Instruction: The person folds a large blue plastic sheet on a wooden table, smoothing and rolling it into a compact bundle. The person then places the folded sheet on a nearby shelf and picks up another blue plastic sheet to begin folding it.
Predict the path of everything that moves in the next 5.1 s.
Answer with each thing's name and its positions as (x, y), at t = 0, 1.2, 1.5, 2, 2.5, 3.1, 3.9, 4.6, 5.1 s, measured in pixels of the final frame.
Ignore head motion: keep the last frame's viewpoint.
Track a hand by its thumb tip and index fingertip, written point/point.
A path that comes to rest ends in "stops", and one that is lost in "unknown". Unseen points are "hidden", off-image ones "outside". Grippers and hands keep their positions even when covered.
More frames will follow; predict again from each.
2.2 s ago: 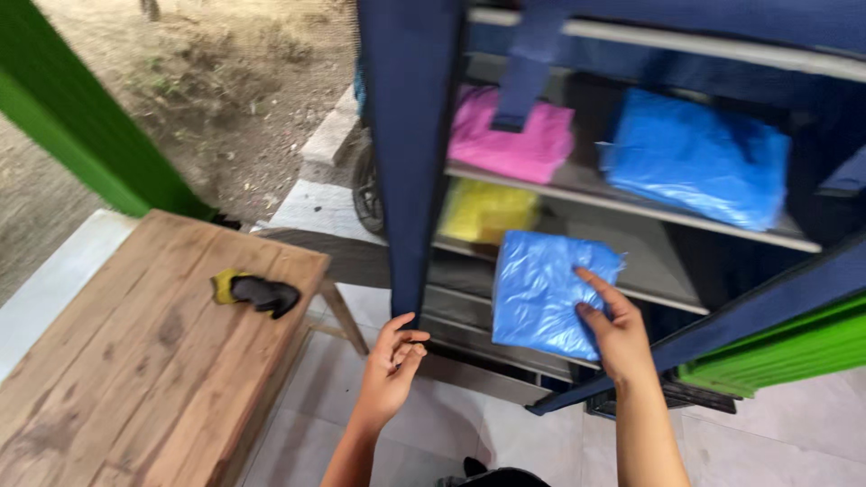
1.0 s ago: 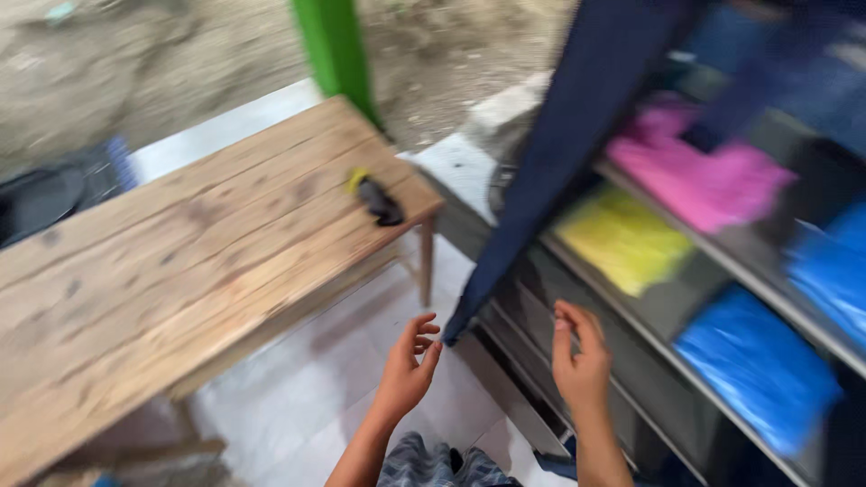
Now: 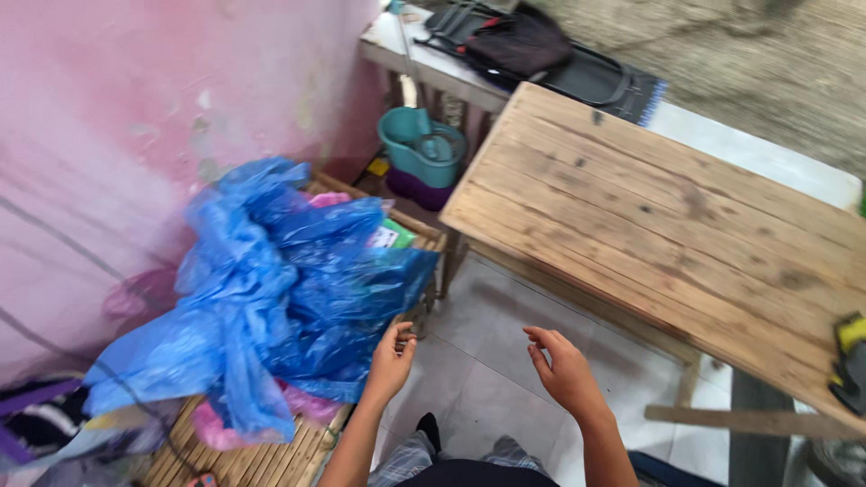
large light blue plastic sheet: (241, 223) (241, 223) (241, 223) (224, 216) (211, 153) (327, 152) (721, 156) (756, 188) (656, 197)
left hand: (413, 342)/(410, 325) (281, 290)/(271, 287) (257, 252)/(248, 251) (223, 236)/(225, 237) (231, 190)/(223, 181) (342, 237)/(319, 214) (569, 197)/(577, 187) (601, 214)/(608, 216) (550, 199)/(547, 184)
right hand: (530, 348)/(527, 330) (385, 214)/(375, 208) (390, 205)/(383, 200) (389, 215)/(384, 207) (295, 168)/(286, 159) (368, 159)/(364, 155) (779, 220)/(786, 209) (800, 198)/(814, 185) (688, 242)/(691, 233)

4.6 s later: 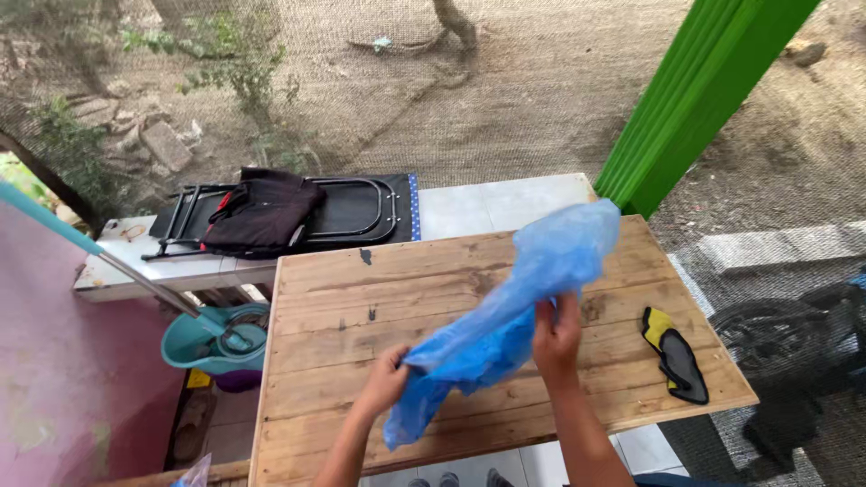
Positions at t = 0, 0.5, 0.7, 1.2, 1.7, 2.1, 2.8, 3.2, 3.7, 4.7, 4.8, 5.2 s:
large light blue plastic sheet: (503, 314) (443, 341) (441, 334) (445, 331) (449, 317) (442, 324) (468, 301) (466, 302) (458, 299) (465, 332) stops
left hand: (412, 360)/(420, 356) (359, 367)/(349, 350) (392, 363)/(385, 343) (369, 347)/(371, 330) (340, 403)/(348, 363) (393, 404)/(401, 387) (308, 354)/(309, 326) (375, 345)/(381, 316) (378, 332)/(383, 326) (397, 395)/(397, 388) (398, 377)/(395, 368) (392, 387)/(382, 370)
right hand: (541, 301)/(544, 283) (496, 347)/(495, 333) (487, 348)/(484, 335) (516, 344)/(505, 328) (533, 372)/(521, 359) (479, 342)/(475, 325) (569, 384)/(556, 366) (469, 387)/(469, 359) (528, 298)/(530, 293) (578, 338)/(576, 344) (522, 354)/(525, 354) (491, 381)/(488, 349)

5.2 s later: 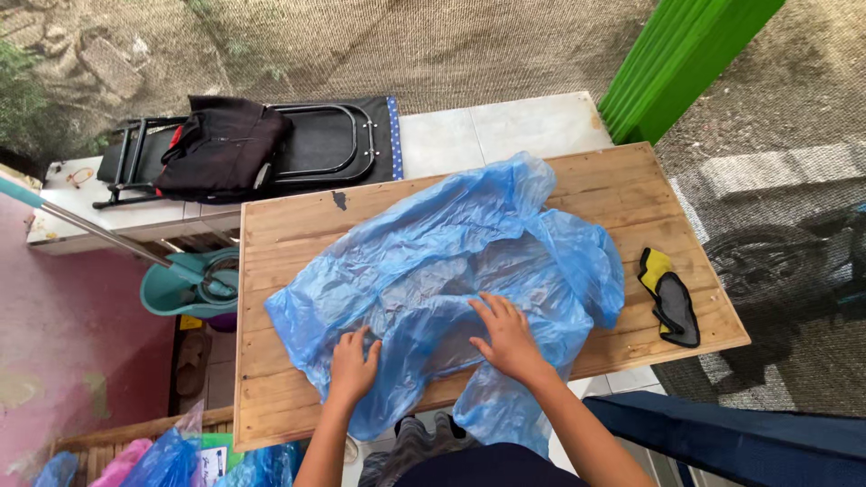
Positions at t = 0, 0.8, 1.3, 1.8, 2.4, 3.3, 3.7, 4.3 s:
large light blue plastic sheet: (447, 291) (448, 301) (442, 301) (437, 286) (414, 259) (416, 262) (408, 260) (427, 270)
left hand: (377, 345)/(366, 328) (363, 332)/(335, 312) (345, 297)/(330, 280) (290, 258)/(286, 252) (294, 217)/(263, 194) (326, 258)/(323, 259) (299, 213)/(288, 204) (346, 225)/(317, 211)
right hand: (477, 340)/(474, 308) (470, 304)/(458, 294) (450, 268)/(452, 263) (406, 236)/(411, 213) (391, 193)/(397, 164) (341, 182)/(337, 160) (408, 204)/(408, 197) (475, 185)/(477, 185)

